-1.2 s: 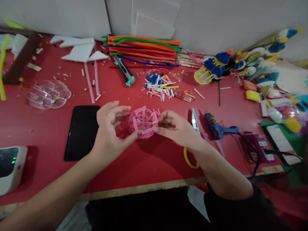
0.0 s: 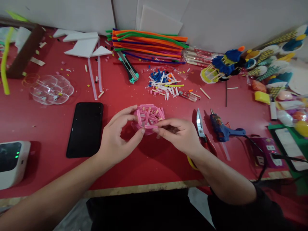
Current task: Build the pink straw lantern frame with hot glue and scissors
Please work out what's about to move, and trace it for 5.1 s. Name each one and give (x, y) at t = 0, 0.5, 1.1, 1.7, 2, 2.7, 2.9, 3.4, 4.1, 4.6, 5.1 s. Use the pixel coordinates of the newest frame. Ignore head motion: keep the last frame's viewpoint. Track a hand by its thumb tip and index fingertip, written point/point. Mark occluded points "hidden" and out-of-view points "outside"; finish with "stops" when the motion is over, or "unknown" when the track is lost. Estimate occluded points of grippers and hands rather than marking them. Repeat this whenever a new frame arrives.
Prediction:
blue hot glue gun: (221, 128) (221, 128) (221, 128) (219, 128) (238, 119) (182, 114) (180, 113) (181, 113) (181, 113) (192, 118) (190, 120)
right hand: (153, 131)/(153, 129) (152, 132)/(152, 130) (172, 121)/(174, 130) (230, 135)/(227, 117) (232, 127)/(228, 121) (182, 125)/(183, 125) (181, 126)/(183, 125) (181, 124)/(183, 124) (182, 124)/(189, 123) (194, 128)/(199, 126) (195, 129)/(202, 128)

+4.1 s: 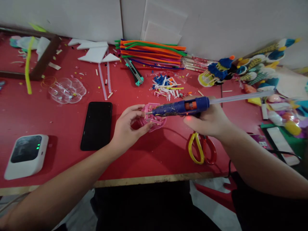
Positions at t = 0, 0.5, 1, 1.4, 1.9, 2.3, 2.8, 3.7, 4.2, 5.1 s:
pink straw lantern frame: (154, 117) (152, 117) (153, 116) (152, 116) (153, 116) (153, 117) (153, 117) (154, 118) (154, 119) (157, 124)
blue hot glue gun: (183, 108) (192, 112) (191, 113) (190, 112) (191, 110) (187, 114) (195, 107) (222, 127) stops
left hand: (151, 124)/(147, 117) (152, 124)/(147, 118) (152, 124)/(148, 118) (152, 124)/(147, 119) (152, 124)/(147, 118) (152, 124)/(147, 119) (152, 124)/(147, 118) (150, 125)/(147, 118) (150, 126)/(141, 121) (151, 131)/(153, 117)
right hand: (184, 118)/(190, 118) (194, 121)/(198, 120) (195, 122)/(200, 121) (195, 120)/(200, 122) (194, 119)/(200, 121) (193, 120)/(204, 122) (198, 117)/(205, 118) (231, 132)/(221, 124) (167, 117)/(159, 109) (163, 117)/(157, 110)

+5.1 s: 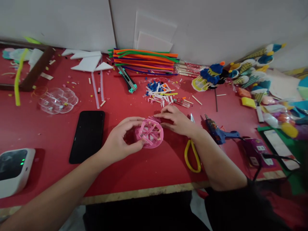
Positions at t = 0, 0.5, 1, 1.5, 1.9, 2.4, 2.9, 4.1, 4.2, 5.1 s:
short pink straw piece: hidden hidden (159, 117) (160, 116) (160, 116) (161, 115) (168, 113) (145, 139) stops
left hand: (144, 141)/(146, 126) (145, 141)/(146, 126) (144, 141)/(146, 126) (145, 141)/(147, 126) (144, 141)/(147, 127) (144, 140)/(147, 126) (144, 141)/(138, 134) (146, 144)/(144, 136) stops
right hand: (158, 124)/(152, 118) (159, 122)/(154, 118) (157, 120)/(155, 117) (158, 121)/(155, 112) (159, 121)/(155, 110) (159, 119)/(157, 108) (166, 121)/(167, 100) (146, 144)/(136, 116) (146, 145)/(137, 118) (147, 143)/(136, 115)

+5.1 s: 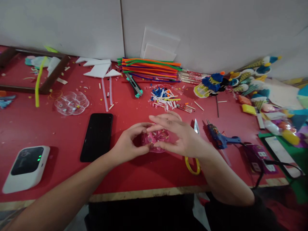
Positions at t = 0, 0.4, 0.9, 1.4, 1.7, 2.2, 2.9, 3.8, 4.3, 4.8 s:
pink straw lantern frame: (155, 139) (156, 138) (156, 139) (156, 138) (157, 138) (156, 139) (157, 139) (154, 130) (151, 133) (150, 139)
left hand: (152, 146)/(152, 137) (152, 145)/(153, 137) (152, 145)/(153, 139) (151, 146)/(154, 137) (152, 145)/(153, 138) (151, 146)/(153, 137) (153, 146)/(148, 137) (154, 143)/(147, 122) (157, 149)/(146, 121) (159, 158)/(151, 128)
right hand: (155, 143)/(147, 118) (154, 142)/(147, 114) (155, 143)/(148, 114) (154, 142)/(146, 115) (156, 144)/(149, 114) (157, 142)/(148, 113) (162, 139)/(158, 109) (168, 129)/(163, 129) (161, 137)/(159, 128) (160, 140)/(157, 133)

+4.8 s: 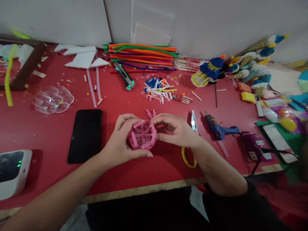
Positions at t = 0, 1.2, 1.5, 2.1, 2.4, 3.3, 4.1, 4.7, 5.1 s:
pink straw lantern frame: (143, 135) (144, 120) (143, 123) (143, 126) (143, 128) (140, 132) stops
left hand: (152, 156)/(143, 123) (129, 123)/(133, 115) (144, 139)/(137, 112) (146, 139)/(139, 113) (146, 142)/(142, 115) (150, 146)/(142, 114) (152, 148)/(144, 117) stops
right hand: (153, 137)/(150, 129) (159, 123)/(161, 120) (153, 129)/(154, 127) (152, 135)/(151, 127) (152, 139)/(153, 133) (150, 139)/(148, 134) (151, 139)/(146, 139) (150, 141)/(154, 138) (149, 141)/(154, 138)

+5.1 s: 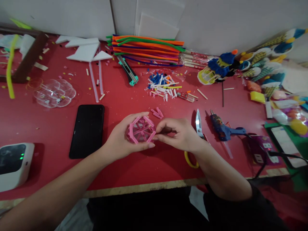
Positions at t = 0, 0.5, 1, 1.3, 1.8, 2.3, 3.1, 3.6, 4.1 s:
pink straw lantern frame: (141, 130) (142, 130) (142, 130) (142, 130) (141, 130) (142, 130) (139, 130) (133, 124) (130, 122)
blue hot glue gun: (222, 128) (222, 128) (222, 128) (222, 128) (222, 128) (222, 128) (222, 128) outside hidden
left hand: (154, 145)/(148, 116) (155, 145)/(150, 122) (154, 145)/(150, 122) (154, 144)/(149, 122) (154, 145)/(146, 118) (153, 145)/(144, 116) (149, 142)/(138, 112) (145, 134)/(130, 106) (143, 129)/(129, 109)
right hand: (152, 138)/(156, 136) (152, 139)/(156, 136) (152, 138)/(157, 136) (152, 138)/(157, 137) (152, 137)/(157, 137) (152, 138)/(157, 137) (229, 131)/(224, 119) (251, 107)/(269, 97) unknown

